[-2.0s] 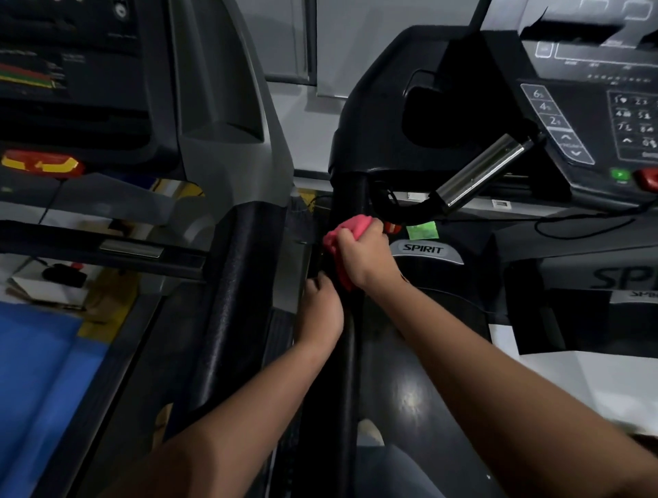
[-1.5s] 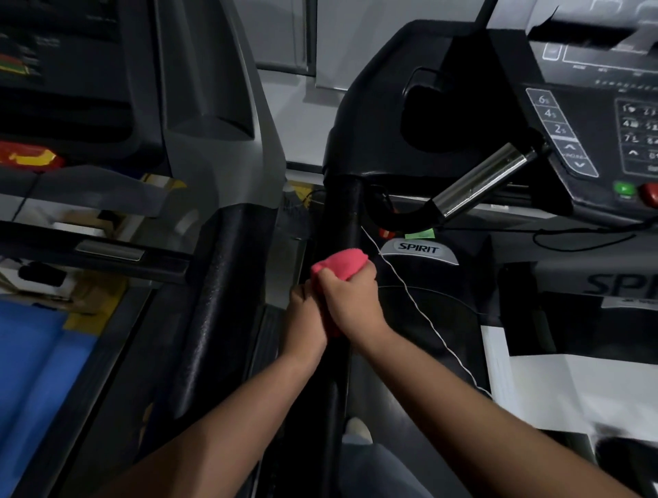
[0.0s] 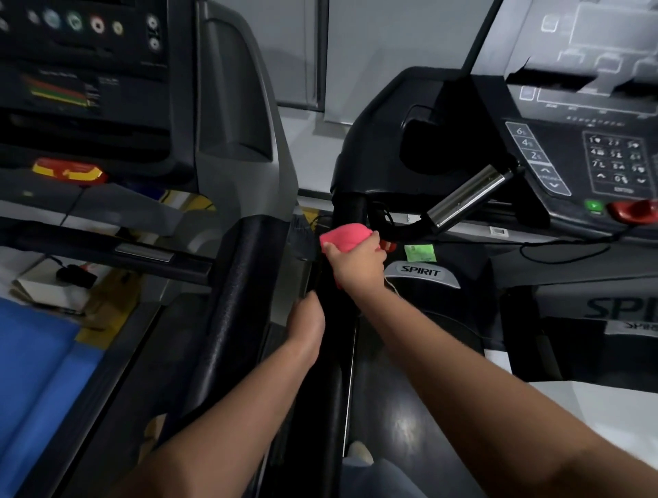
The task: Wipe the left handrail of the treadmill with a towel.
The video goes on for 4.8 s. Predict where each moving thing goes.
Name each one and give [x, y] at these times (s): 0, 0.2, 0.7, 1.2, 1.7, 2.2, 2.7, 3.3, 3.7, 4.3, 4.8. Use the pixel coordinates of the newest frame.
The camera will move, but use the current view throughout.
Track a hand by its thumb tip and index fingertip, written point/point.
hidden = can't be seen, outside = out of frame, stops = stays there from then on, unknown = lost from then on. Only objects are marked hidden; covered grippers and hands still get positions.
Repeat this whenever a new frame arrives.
pink towel: [347, 237] [349, 247] [323, 262] [297, 275] [345, 243] [374, 247] [358, 213] [359, 235] [349, 193] [342, 205] [333, 217]
right hand: [322, 243]/[375, 230] [319, 273]/[349, 229] unknown

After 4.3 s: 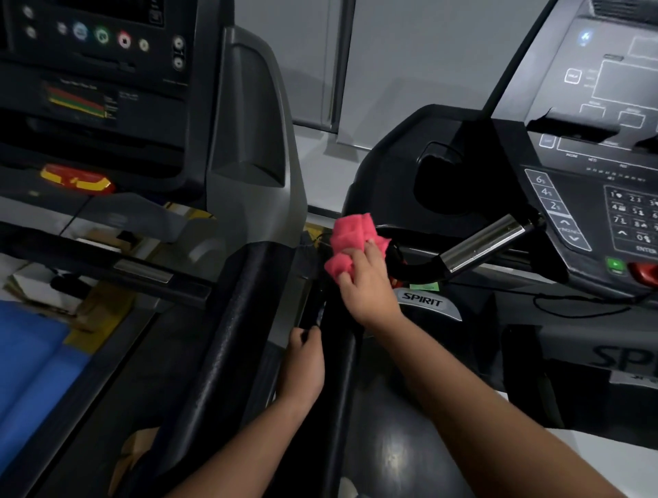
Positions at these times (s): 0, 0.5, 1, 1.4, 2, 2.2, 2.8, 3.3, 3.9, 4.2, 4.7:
pink towel: [353, 239] [340, 247] [334, 257] [362, 219] [366, 304] [370, 278] [372, 305] [357, 325] [360, 233] [318, 346] [321, 410]
left hand: [315, 325]/[321, 330] [308, 334]/[316, 339] [309, 333]/[317, 344] [312, 333]/[319, 339] [312, 331]/[319, 339] [323, 320]/[323, 319] [327, 320]/[326, 319] [318, 331]/[321, 326] [302, 340]/[309, 329] [269, 326]/[278, 323] [289, 370]/[294, 373]
right hand: [340, 270]/[338, 252] [311, 288]/[322, 267] [323, 289]/[323, 273] [335, 244]/[351, 211] [347, 305]/[354, 304] [353, 273]/[341, 286] [380, 284]/[325, 304] [331, 335]/[366, 302] [319, 261]/[322, 233] [270, 417]/[292, 397] [310, 482]/[289, 424]

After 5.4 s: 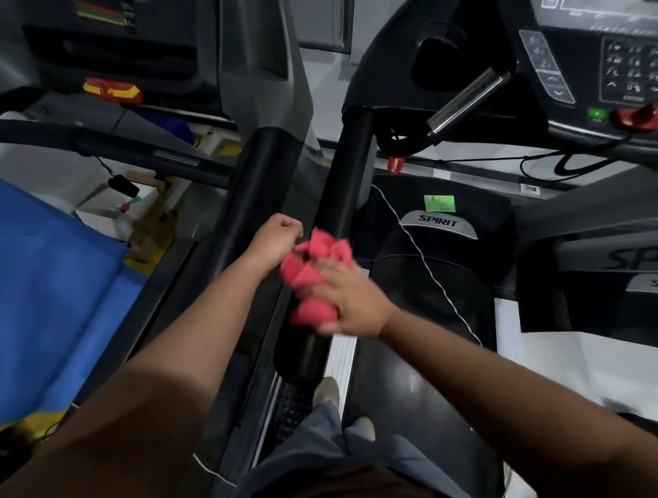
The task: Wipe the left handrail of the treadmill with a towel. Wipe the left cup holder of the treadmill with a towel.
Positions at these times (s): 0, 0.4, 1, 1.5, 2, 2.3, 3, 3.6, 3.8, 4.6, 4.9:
pink towel: [313, 271] [351, 158] [351, 133] [343, 122] [371, 199] [431, 200] [394, 194] [359, 166] [361, 152] [326, 120] [422, 73]
left hand: [297, 228]/[303, 227] [332, 189]/[329, 201] [331, 192]/[325, 200] [326, 191]/[323, 203] [313, 197]/[317, 203] [385, 168]/[389, 166] [370, 148]/[376, 152] [367, 187]/[331, 145] [376, 160]/[330, 150] [335, 119]/[316, 123] [446, 73]/[418, 56]
right hand: [312, 324]/[299, 293] [331, 178]/[334, 156] [327, 165]/[331, 140] [323, 141]/[330, 119] [361, 218]/[351, 197] [424, 180]/[418, 197] [400, 176]/[401, 199] [380, 180]/[378, 170] [397, 197]/[396, 192] [411, 195]/[405, 195] [459, 83]/[478, 43]

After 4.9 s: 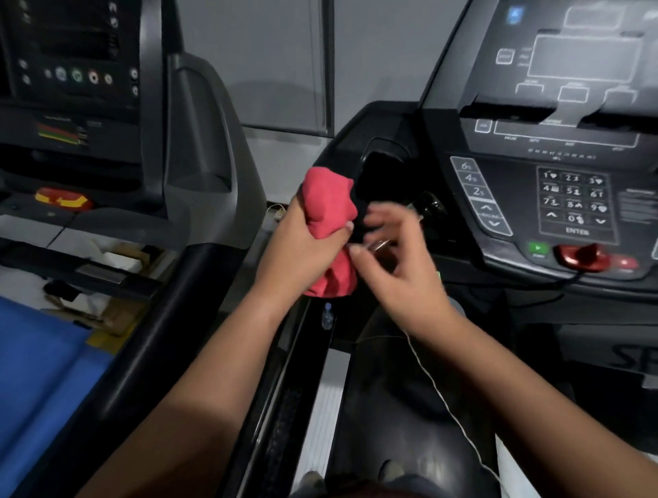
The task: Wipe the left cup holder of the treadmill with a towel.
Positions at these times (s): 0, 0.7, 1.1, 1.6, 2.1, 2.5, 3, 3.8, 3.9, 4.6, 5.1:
pink towel: [328, 218] [496, 212] [466, 178] [469, 103] [440, 196] [450, 238] [447, 217] [444, 241] [453, 235] [440, 246] [442, 232]
left hand: [350, 221]/[325, 199] [485, 188]/[458, 191] [447, 129]/[433, 102] [416, 90]/[457, 58] [439, 158]/[438, 146] [464, 219]/[453, 219] [473, 201]/[448, 212] [484, 223]/[461, 219] [480, 205]/[459, 211] [461, 219]/[446, 212] [451, 227]/[449, 202]
right hand: [345, 248]/[361, 210] [532, 139]/[529, 134] [493, 140]/[507, 117] [516, 84]/[556, 31] [450, 190]/[454, 181] [481, 193]/[469, 190] [489, 190]/[483, 187] [493, 202]/[494, 196] [492, 201]/[492, 196] [479, 215]/[476, 207] [481, 216]/[481, 209]

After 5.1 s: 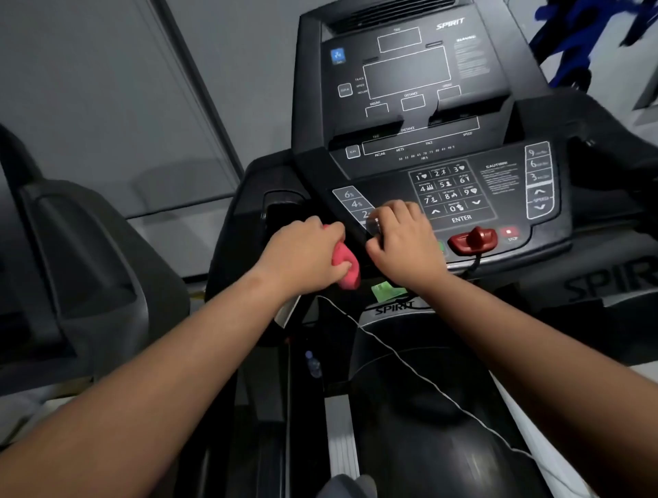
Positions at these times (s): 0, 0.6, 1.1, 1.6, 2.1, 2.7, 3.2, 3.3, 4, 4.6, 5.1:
pink towel: [345, 266] [351, 261] [334, 247] [339, 243] [340, 243] [339, 241] [350, 239] [350, 235] [327, 245] [343, 253] [303, 250]
left hand: [350, 259]/[341, 235] [347, 233]/[346, 244] [354, 274]/[353, 229] [350, 288]/[353, 226] [351, 246]/[316, 236] [327, 210]/[312, 216] [354, 256]/[337, 232] [349, 244]/[335, 238] [336, 258]/[308, 238] [370, 241]/[359, 228] [320, 290]/[318, 254]
right hand: [374, 237]/[377, 227] [375, 229]/[377, 213] [374, 231]/[378, 216] [378, 230]/[380, 215] [377, 230]/[379, 216] [375, 230]/[377, 219] [375, 230]/[379, 219] [376, 231]/[379, 221] [374, 230]/[379, 221] [375, 227]/[379, 218] [377, 230]/[381, 224]

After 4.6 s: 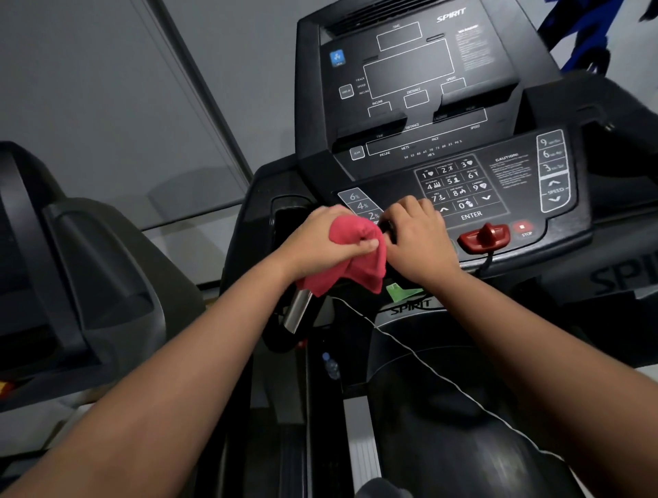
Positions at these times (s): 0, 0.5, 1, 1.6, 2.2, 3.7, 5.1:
pink towel: [350, 257] [309, 256] [344, 250] [337, 258] [328, 272] [320, 268] [341, 246]
left hand: [376, 244]/[365, 230] [326, 296]/[324, 259] [344, 250]/[348, 216] [328, 253]/[324, 250] [329, 316]/[331, 259] [337, 288]/[308, 280] [357, 286]/[310, 243]

